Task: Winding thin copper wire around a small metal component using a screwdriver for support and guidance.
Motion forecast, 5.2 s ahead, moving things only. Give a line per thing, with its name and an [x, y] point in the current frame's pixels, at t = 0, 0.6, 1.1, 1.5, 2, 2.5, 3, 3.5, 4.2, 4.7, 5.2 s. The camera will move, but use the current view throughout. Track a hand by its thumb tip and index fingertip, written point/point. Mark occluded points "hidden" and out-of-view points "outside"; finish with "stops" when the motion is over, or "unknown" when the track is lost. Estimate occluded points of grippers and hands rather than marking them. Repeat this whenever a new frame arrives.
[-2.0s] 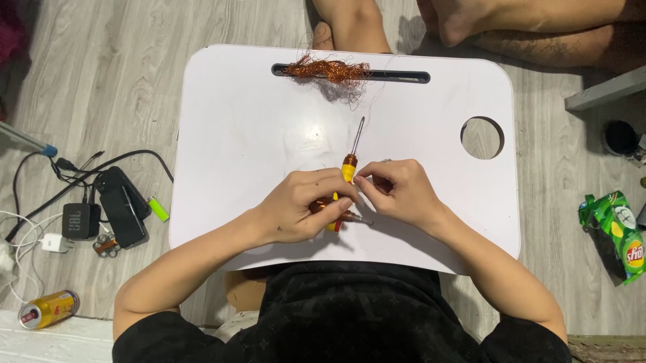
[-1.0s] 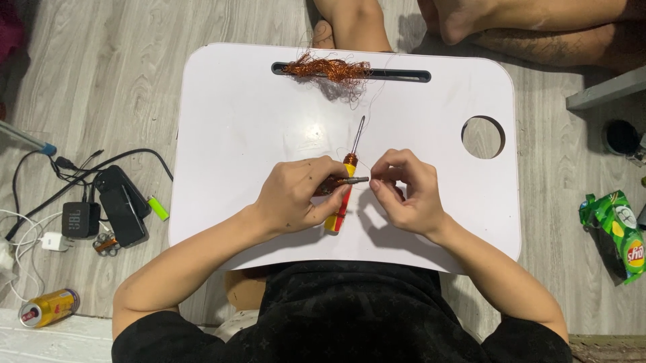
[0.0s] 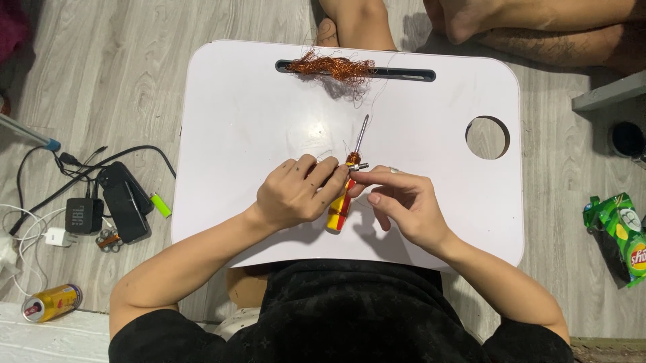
left hand: [348, 176]/[341, 165] [348, 175]/[343, 163] [346, 169]/[346, 159] [348, 170]/[343, 158] [345, 169]/[344, 156] [344, 174]/[346, 162] [343, 173]/[347, 162] [343, 172]/[345, 161] [343, 173]/[345, 163] [341, 173]/[342, 163] [322, 156]/[329, 157]
right hand: [371, 196]/[353, 177] [367, 196]/[354, 180] [365, 197]/[353, 176] [366, 194]/[354, 175] [360, 197]/[351, 173] [360, 198]/[354, 178] [361, 197]/[353, 180] [360, 200]/[351, 179] [365, 200]/[352, 182] [373, 182]/[365, 177] [373, 183]/[355, 185]

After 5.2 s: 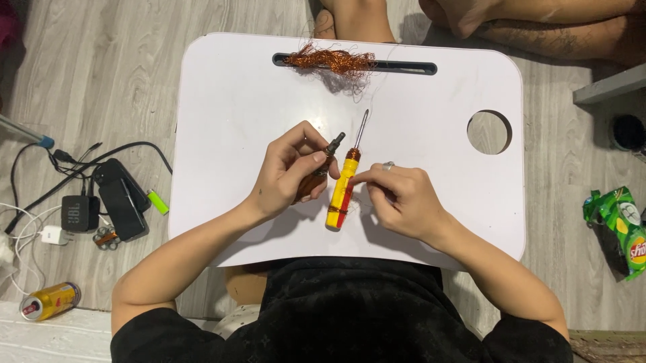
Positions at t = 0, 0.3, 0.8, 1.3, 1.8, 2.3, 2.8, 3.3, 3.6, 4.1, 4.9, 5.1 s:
copper-wound metal rotor: [316, 171] [327, 176] [329, 180] [329, 186] [340, 207] [337, 221] [337, 225] [329, 189] [324, 162] [326, 199] [328, 167] [325, 174]
thin copper wire strand: [349, 182] [351, 187] [353, 195] [351, 196] [360, 180] [358, 180] [352, 183] [350, 177] [348, 172] [349, 177] [352, 184] [353, 179]
left hand: [321, 154]/[328, 155] [334, 170]/[341, 167] [337, 174]/[343, 169] [336, 172]/[344, 170] [352, 208]/[357, 182] [355, 230]/[377, 213] [349, 235]/[366, 222] [348, 198]/[347, 190] [330, 157]/[335, 151] [344, 192]/[355, 169] [336, 154]/[337, 158] [331, 162]/[334, 164]
right hand: [374, 181]/[355, 183] [383, 181]/[360, 142] [360, 196]/[352, 195] [354, 196]/[344, 198] [366, 176]/[370, 177] [368, 180]/[372, 179] [360, 188]/[364, 180] [372, 171]/[372, 169] [359, 182]/[355, 180] [361, 184]/[354, 189] [365, 185]/[361, 190] [367, 179]/[363, 184]

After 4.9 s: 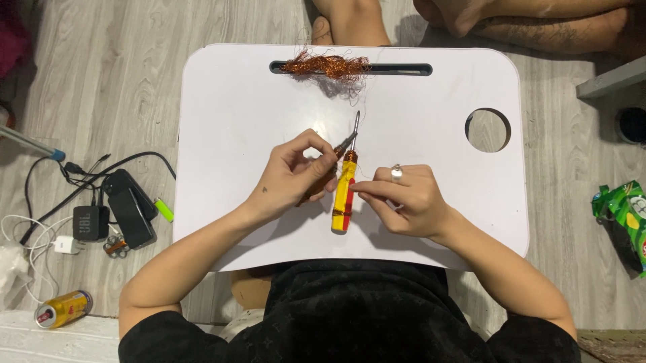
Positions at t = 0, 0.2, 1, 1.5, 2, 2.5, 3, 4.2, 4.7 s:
copper-wound metal rotor: [325, 169] [322, 176] [328, 206] [320, 165] [316, 171] [315, 173] [344, 214] [327, 200] [321, 169]
thin copper wire strand: [348, 186] [350, 181] [370, 177] [367, 179] [354, 180] [355, 179] [365, 169] [399, 169] [372, 157]
left hand: [332, 156]/[333, 160] [327, 164]/[330, 167] [349, 224]/[355, 206] [332, 171]/[332, 165] [319, 159]/[324, 159] [317, 164]/[327, 155] [357, 221]/[363, 178] [343, 207]/[344, 199] [330, 164]/[335, 159]
right hand: [362, 186]/[357, 191] [364, 180]/[360, 184] [357, 190]/[385, 198] [380, 204]/[378, 214] [368, 175]/[358, 181] [364, 177]/[356, 182] [372, 163]/[373, 166] [387, 170]/[434, 181] [387, 155]/[410, 166]

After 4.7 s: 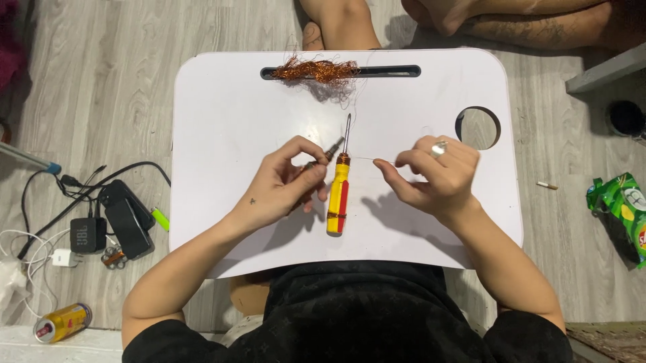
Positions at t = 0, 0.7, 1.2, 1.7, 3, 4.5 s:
copper-wound metal rotor: [313, 171] [314, 184] [333, 215] [312, 163] [293, 141] [290, 153]
thin copper wire strand: [363, 158] [359, 171] [359, 172] [372, 155] [356, 158] [351, 171]
left hand: [322, 166]/[327, 161] [324, 194]/[319, 170] [347, 225]/[358, 192] [324, 168]/[324, 157] [298, 136]/[313, 115] [338, 176]/[348, 173]
right hand: [378, 155]/[400, 166] [368, 167]/[366, 173] [365, 162]/[374, 168] [372, 156]/[392, 177] [369, 164]/[371, 172] [362, 189]/[353, 172]

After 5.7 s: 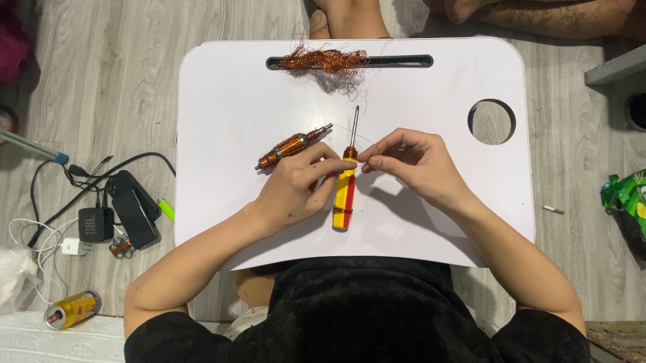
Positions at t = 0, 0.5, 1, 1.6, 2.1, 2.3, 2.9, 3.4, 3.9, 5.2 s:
thin copper wire strand: [361, 151] [364, 144] [367, 139] [372, 134] [380, 124] [380, 123] [340, 167] [347, 173] [352, 175] [324, 134]
left hand: [336, 171]/[351, 169] [336, 173]/[341, 174] [344, 174]/[350, 171] [345, 175]/[353, 176] [342, 177]/[341, 179] [340, 179]/[337, 184] [335, 165]/[335, 166] [343, 172]/[345, 174] [317, 156]/[315, 154] [332, 151]/[337, 148]
right hand: [371, 162]/[372, 157] [371, 163]/[369, 159] [374, 156]/[375, 158] [383, 149]/[385, 154] [407, 121]/[401, 133] [405, 122]/[400, 132] [392, 150]/[380, 120] [351, 170]/[361, 148] [359, 170]/[363, 175] [376, 164]/[378, 185]

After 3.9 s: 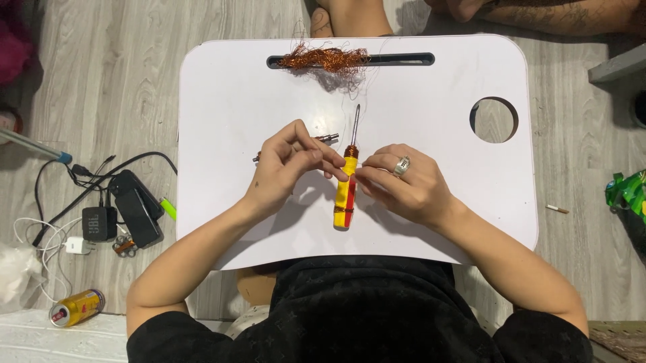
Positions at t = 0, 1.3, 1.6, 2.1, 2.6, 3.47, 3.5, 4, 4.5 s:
thin copper wire strand: [351, 173] [323, 133] [323, 128] [328, 126] [324, 116] [321, 111] [320, 110] [346, 148] [383, 111]
left hand: [317, 154]/[314, 152] [331, 149]/[336, 147] [339, 165]/[336, 161] [344, 175]/[342, 169] [346, 171]/[345, 163] [333, 162]/[328, 154] [333, 160]/[329, 153] [339, 162]/[338, 131] [323, 142]/[344, 145]
right hand: [358, 169]/[362, 173] [376, 163]/[378, 184] [366, 176]/[376, 190] [369, 172]/[380, 179] [372, 182]/[395, 168] [366, 155]/[354, 146] [365, 156]/[353, 145] [356, 175]/[356, 122] [384, 159]/[409, 87]

